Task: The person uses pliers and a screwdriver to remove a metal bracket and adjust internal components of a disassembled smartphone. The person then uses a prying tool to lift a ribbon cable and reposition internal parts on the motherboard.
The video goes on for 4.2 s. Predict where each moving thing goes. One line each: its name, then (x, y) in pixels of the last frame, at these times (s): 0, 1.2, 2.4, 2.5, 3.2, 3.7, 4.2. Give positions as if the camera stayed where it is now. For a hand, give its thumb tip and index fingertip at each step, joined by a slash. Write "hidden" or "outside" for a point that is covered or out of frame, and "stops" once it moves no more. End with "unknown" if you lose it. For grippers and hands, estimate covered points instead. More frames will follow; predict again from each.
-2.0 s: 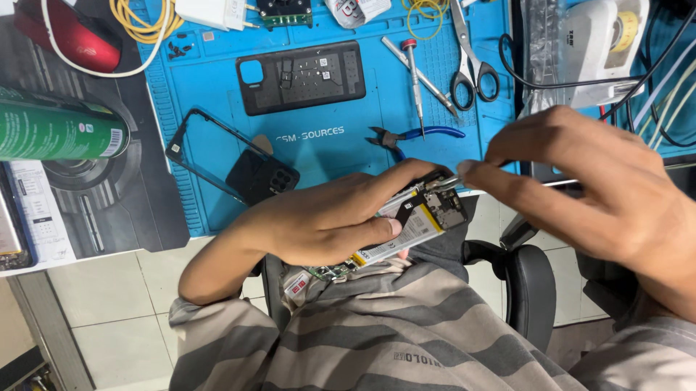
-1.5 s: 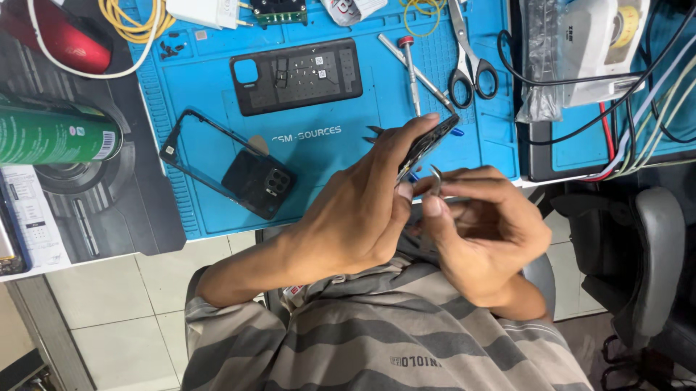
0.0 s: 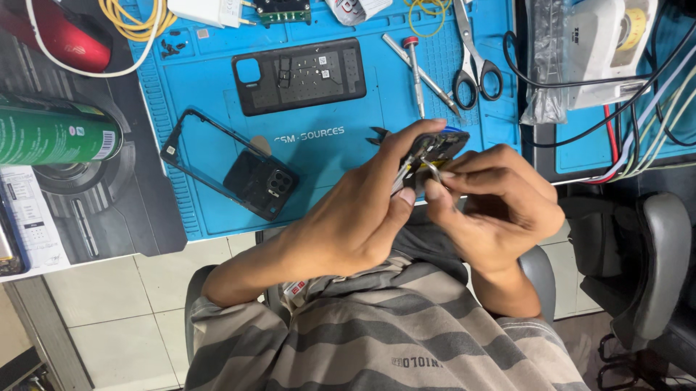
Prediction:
opened smartphone with exposed battery and board: (420, 168) (366, 210) (383, 208) (382, 208) (386, 208) (390, 209) (392, 212)
blue-handled cutting pliers: (383, 136) hidden (412, 202) (409, 202) (404, 201) (403, 201) (396, 201)
curved silver tweezers: (435, 176) (453, 133) (420, 123) stops
left hand: (407, 194)/(427, 121) (364, 208)/(386, 160) (371, 226)/(391, 163) (372, 229)/(394, 166) (371, 231)/(395, 164) (372, 238)/(395, 170) (369, 239)/(399, 176)
right hand: (436, 180)/(459, 177) (435, 197)/(421, 138) (471, 213)/(446, 185) (475, 214)/(444, 191) (473, 238)/(447, 205) (465, 235)/(446, 204) (467, 235)/(444, 196)

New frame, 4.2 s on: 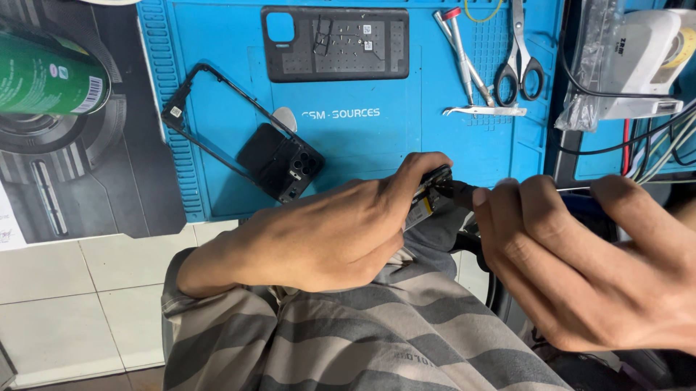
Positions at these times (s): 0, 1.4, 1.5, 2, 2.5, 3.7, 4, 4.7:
opened smartphone with exposed battery and board: (422, 202) (419, 210) (419, 210) (421, 235) (417, 237) (423, 209) (425, 206) (422, 194)
blue-handled cutting pliers: (467, 195) (463, 198) (465, 198) (488, 218) (497, 231) (484, 211) (485, 207) (478, 199)
left hand: (395, 228)/(433, 164) (394, 233)/(430, 170) (393, 233)/(430, 170) (393, 254)/(440, 192) (392, 256)/(446, 192) (405, 237)/(440, 165) (404, 233)/(438, 157) (399, 229)/(429, 147)
right hand: (517, 236)/(499, 193) (517, 210)/(492, 179) (516, 207)/(492, 176) (566, 223)/(522, 194) (548, 218)/(525, 198) (500, 231)/(512, 187) (495, 227)/(513, 179) (490, 223)/(504, 171)

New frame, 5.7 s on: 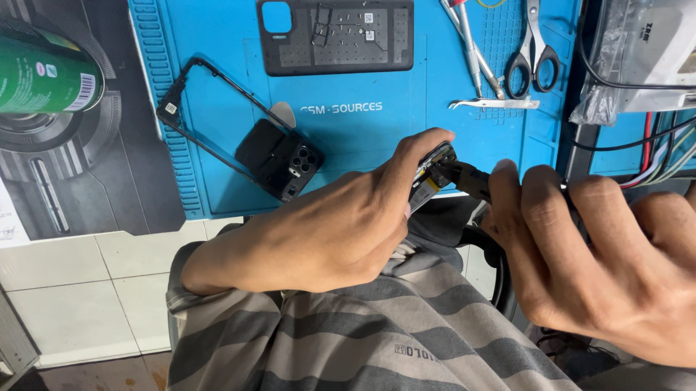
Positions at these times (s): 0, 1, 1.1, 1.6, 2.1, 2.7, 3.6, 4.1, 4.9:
opened smartphone with exposed battery and board: (426, 185) (426, 196) (428, 195) (429, 193) (428, 192) (429, 193) (427, 192) (427, 192) (417, 211)
blue-handled cutting pliers: (480, 185) (477, 189) (480, 192) (480, 191) (480, 190) (484, 189) (472, 188) (467, 185) (506, 213)
left hand: (401, 221)/(432, 135) (405, 223)/(442, 143) (405, 226)/(441, 141) (405, 223)/(439, 144) (405, 221)/(440, 138) (405, 221)/(441, 141) (400, 223)/(434, 143) (404, 217)/(438, 137) (413, 214)/(455, 142)
right hand: (501, 212)/(517, 160) (511, 235)/(512, 179) (511, 230)/(514, 178) (501, 220)/(516, 167) (504, 221)/(512, 176) (513, 220)/(522, 169) (516, 224)/(511, 169) (528, 209)/(519, 161) (554, 225)/(542, 192)

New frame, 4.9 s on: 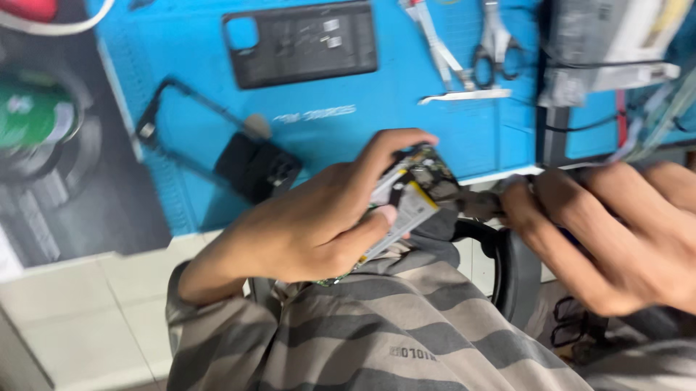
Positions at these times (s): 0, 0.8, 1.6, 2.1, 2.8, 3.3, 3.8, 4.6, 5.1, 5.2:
opened smartphone with exposed battery and board: (397, 210) (568, 174) (588, 155) (584, 149) (590, 151) (584, 146) (588, 152) (576, 151) (561, 154) (555, 157)
blue-handled cutting pliers: (487, 204) (618, 222) (576, 205) (581, 210) (584, 220) (586, 212) (592, 221) (577, 225) (561, 206) (575, 204)
left hand: (393, 212)/(428, 137) (556, 165)/(574, 115) (549, 180)/(589, 115) (542, 186)/(590, 120) (548, 193)/(594, 133) (545, 186)/(586, 121) (544, 190)/(589, 130) (528, 196)/(589, 138) (522, 185)/(555, 109) (522, 182)/(548, 109)
right hand: (537, 212)/(520, 180) (580, 236)/(632, 184) (557, 212)/(614, 193) (560, 216)/(611, 191) (572, 235)/(609, 202) (569, 224)/(609, 196) (580, 239)/(610, 206) (568, 241)/(594, 215) (552, 223)/(557, 198) (567, 220)/(575, 195)

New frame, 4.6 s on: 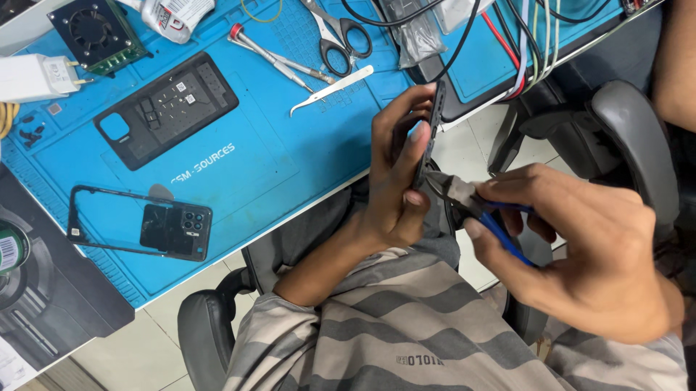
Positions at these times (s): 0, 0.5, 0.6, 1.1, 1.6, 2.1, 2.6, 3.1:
opened smartphone with exposed battery and board: (428, 139) (426, 144) (425, 147) (436, 189) (430, 198) (431, 205) (428, 218) (408, 239)
blue-handled cutting pliers: (476, 202) (476, 180) (478, 177) (482, 191) (478, 192) (487, 192) (500, 195) (497, 206)
left hand: (413, 195)/(425, 127) (397, 190)/(408, 102) (393, 188)/(410, 101) (383, 193)/(441, 120) (386, 200)/(441, 130) (394, 212)/(437, 130) (405, 222)/(449, 148) (386, 229)/(448, 171)
right hand: (474, 221)/(489, 186) (472, 200)/(471, 173) (476, 196)/(476, 167) (501, 208)/(493, 164) (506, 209)/(490, 173) (510, 214)/(498, 171) (532, 224)/(515, 183) (536, 233)/(509, 194)

